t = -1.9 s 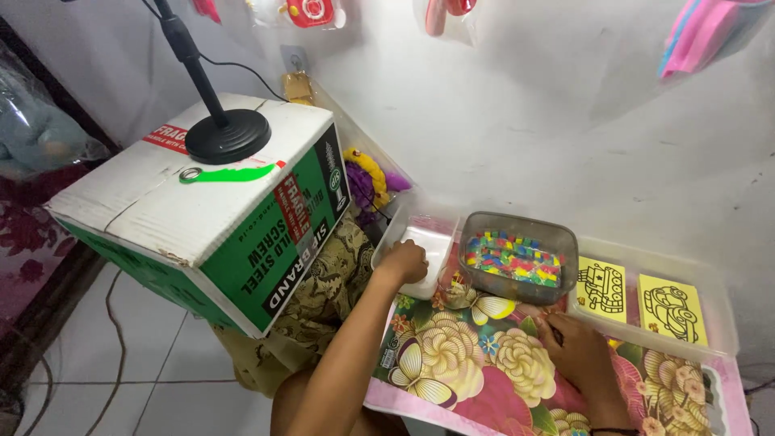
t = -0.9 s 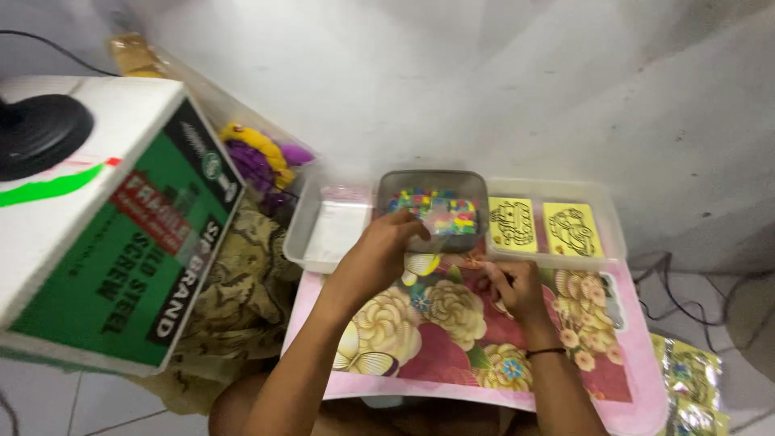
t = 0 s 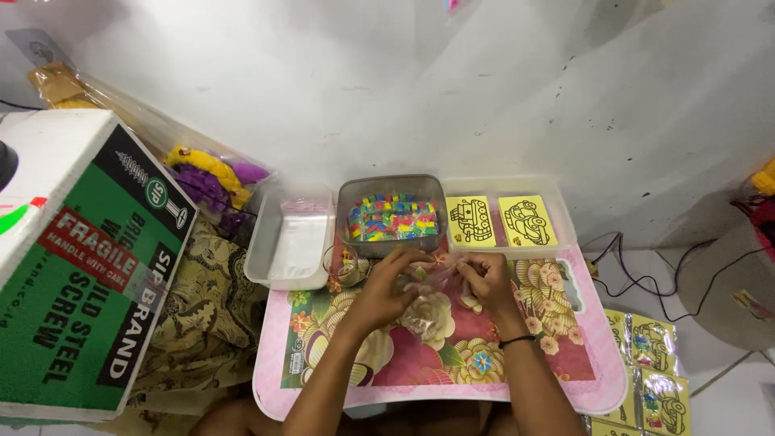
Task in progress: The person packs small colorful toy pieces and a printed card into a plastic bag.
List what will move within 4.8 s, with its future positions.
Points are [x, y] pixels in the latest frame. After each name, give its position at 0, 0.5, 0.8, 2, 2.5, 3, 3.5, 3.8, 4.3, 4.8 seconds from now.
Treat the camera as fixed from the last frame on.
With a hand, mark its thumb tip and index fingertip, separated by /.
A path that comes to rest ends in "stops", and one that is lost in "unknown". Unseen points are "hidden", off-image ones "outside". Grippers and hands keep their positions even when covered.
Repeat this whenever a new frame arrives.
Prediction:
clear plastic bag: [432, 297] [442, 280] [449, 280] [447, 286] [440, 279] [440, 277] [445, 273] [449, 272] [446, 274] [439, 274]
left hand: [419, 291]/[431, 262] [413, 281]/[421, 260] [427, 290]/[426, 274] [415, 269]/[417, 275] [409, 266]/[411, 277] [407, 266]/[407, 280] [409, 267]/[411, 278] [412, 269]/[411, 280] [416, 275]/[417, 276] [400, 266]/[411, 276]
right hand: [459, 264]/[455, 275] [478, 256]/[469, 265] [477, 256]/[469, 264] [484, 261]/[476, 264] [480, 261]/[474, 261] [480, 263]/[477, 263] [489, 258]/[482, 254] [496, 253]/[487, 257] [482, 257]/[471, 257] [475, 262]/[465, 253]

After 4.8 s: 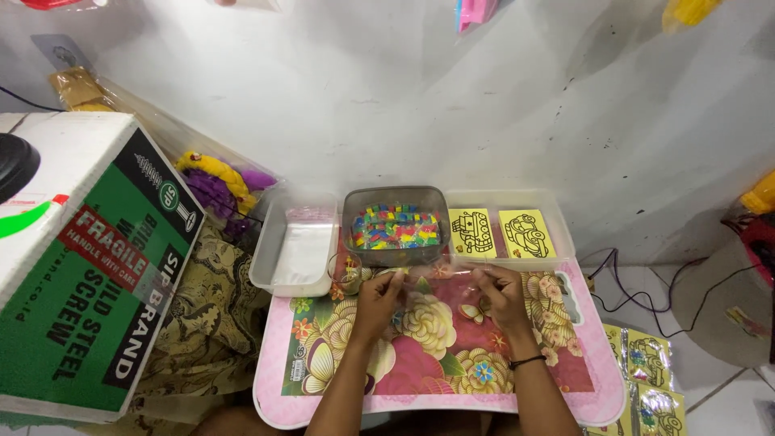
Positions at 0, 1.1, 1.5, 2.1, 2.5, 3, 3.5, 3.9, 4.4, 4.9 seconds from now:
clear plastic bag: [440, 283] [454, 284] [454, 278] [445, 268] [445, 266] [444, 265] [441, 270] [438, 271] [439, 276] [442, 279]
yellow card with car drawing: [527, 234] [527, 234] [527, 234] [527, 234] [527, 234] [514, 242] [502, 250] [498, 268] [508, 270] [498, 280]
right hand: [476, 272]/[465, 263] [514, 263]/[497, 271] [515, 229]/[522, 228] [500, 226]/[514, 230] [507, 233]/[510, 230] [524, 219]/[523, 206] [545, 262]/[523, 252] [512, 272]/[524, 252] [522, 271]/[534, 255] [514, 274]/[524, 255]

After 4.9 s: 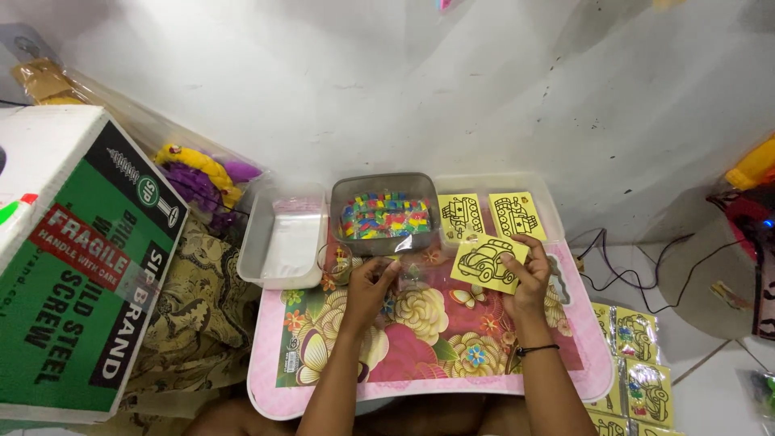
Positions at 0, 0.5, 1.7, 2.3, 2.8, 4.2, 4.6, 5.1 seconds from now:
yellow card with car drawing: [489, 263] [460, 268] [435, 269] [418, 269] stops
left hand: [397, 265]/[402, 271] [405, 277]/[405, 272] [405, 275]/[402, 271] [408, 276]/[406, 262] [399, 267]/[404, 260] stops
right hand: [505, 256]/[514, 237] [483, 255]/[481, 237] [473, 265]/[471, 251] [465, 273]/[457, 262] [462, 271]/[454, 257] [465, 266]/[468, 268] [467, 265]/[471, 268] [468, 264]/[482, 274]

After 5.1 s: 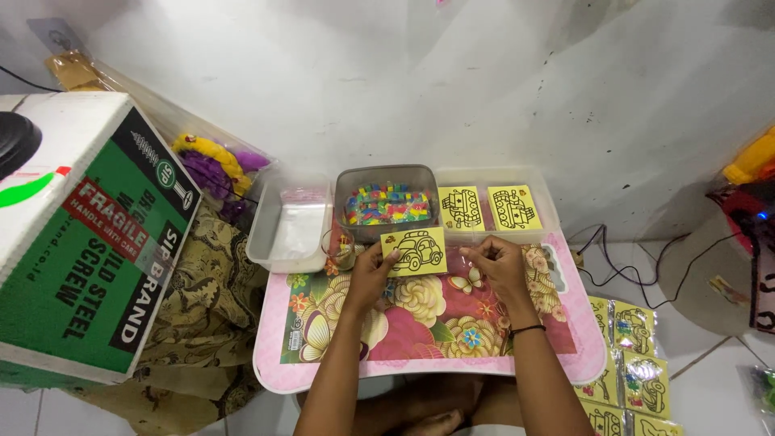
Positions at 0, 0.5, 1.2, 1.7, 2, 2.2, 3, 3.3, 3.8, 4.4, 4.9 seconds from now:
right hand: [465, 250]/[478, 260] [469, 254]/[462, 250] [461, 260]/[453, 247] [460, 262]/[453, 249] [459, 261]/[453, 255] [460, 261]/[453, 252] [462, 260]/[457, 258] [460, 259]/[456, 265] [458, 260]/[451, 262] [459, 256]/[451, 248] [477, 250]/[484, 255]

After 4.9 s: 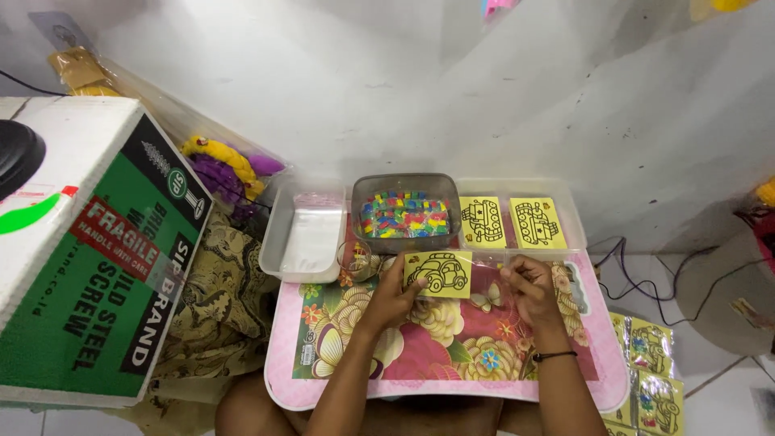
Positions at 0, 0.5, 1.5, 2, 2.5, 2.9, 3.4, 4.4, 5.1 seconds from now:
right hand: [505, 272]/[513, 276] [503, 272]/[510, 277] [489, 280]/[497, 286] [489, 278]/[500, 283] [481, 284]/[472, 270] [490, 277]/[481, 267] [538, 243]/[529, 247] [432, 216]/[427, 212] [411, 214]/[411, 212]

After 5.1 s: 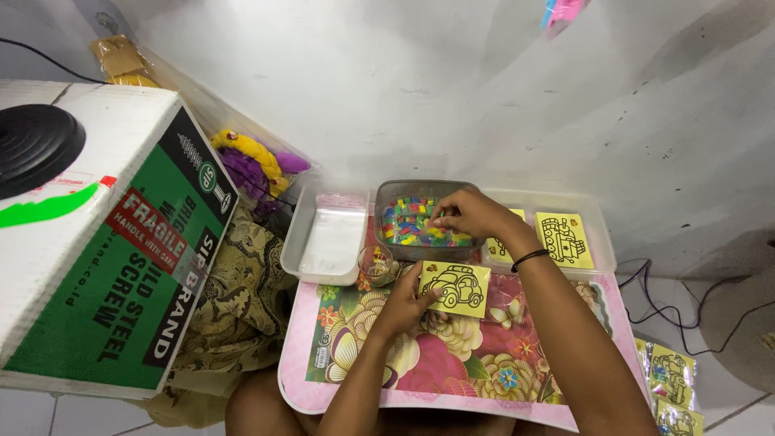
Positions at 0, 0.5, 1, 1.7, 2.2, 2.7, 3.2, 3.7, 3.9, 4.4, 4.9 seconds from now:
clear plastic bag: [467, 292] [469, 291] [470, 290] [468, 290] [467, 289] [468, 291] [466, 293] [469, 301] [470, 305] [478, 307] [478, 307]
yellow card with car drawing: [454, 289] [454, 288] [455, 288] [451, 287] [449, 287] [450, 289] [449, 291] [453, 298] [455, 301] [461, 305] [461, 304]
small packet of colorful toy pieces: [434, 228] [433, 227] [442, 221] [494, 244] [548, 274] [502, 291] [462, 284] [461, 293] [460, 297] [460, 286] [456, 286]
left hand: [443, 289]/[443, 270] [444, 289]/[443, 268] [444, 288]/[440, 264] [440, 289]/[434, 258] [438, 291]/[435, 263] [440, 292]/[433, 261] [440, 290]/[436, 263] [445, 294]/[442, 273] [447, 297]/[446, 273] [449, 294]/[450, 285] [447, 295]/[449, 289]
right hand: [435, 224]/[434, 223] [439, 226]/[433, 225] [446, 216]/[450, 215] [509, 246]/[505, 243] [576, 287]/[573, 283] [528, 294]/[523, 289] [491, 289]/[490, 285] [490, 298]/[505, 279] [483, 302]/[481, 293] [477, 296]/[482, 298] [476, 296]/[476, 293]

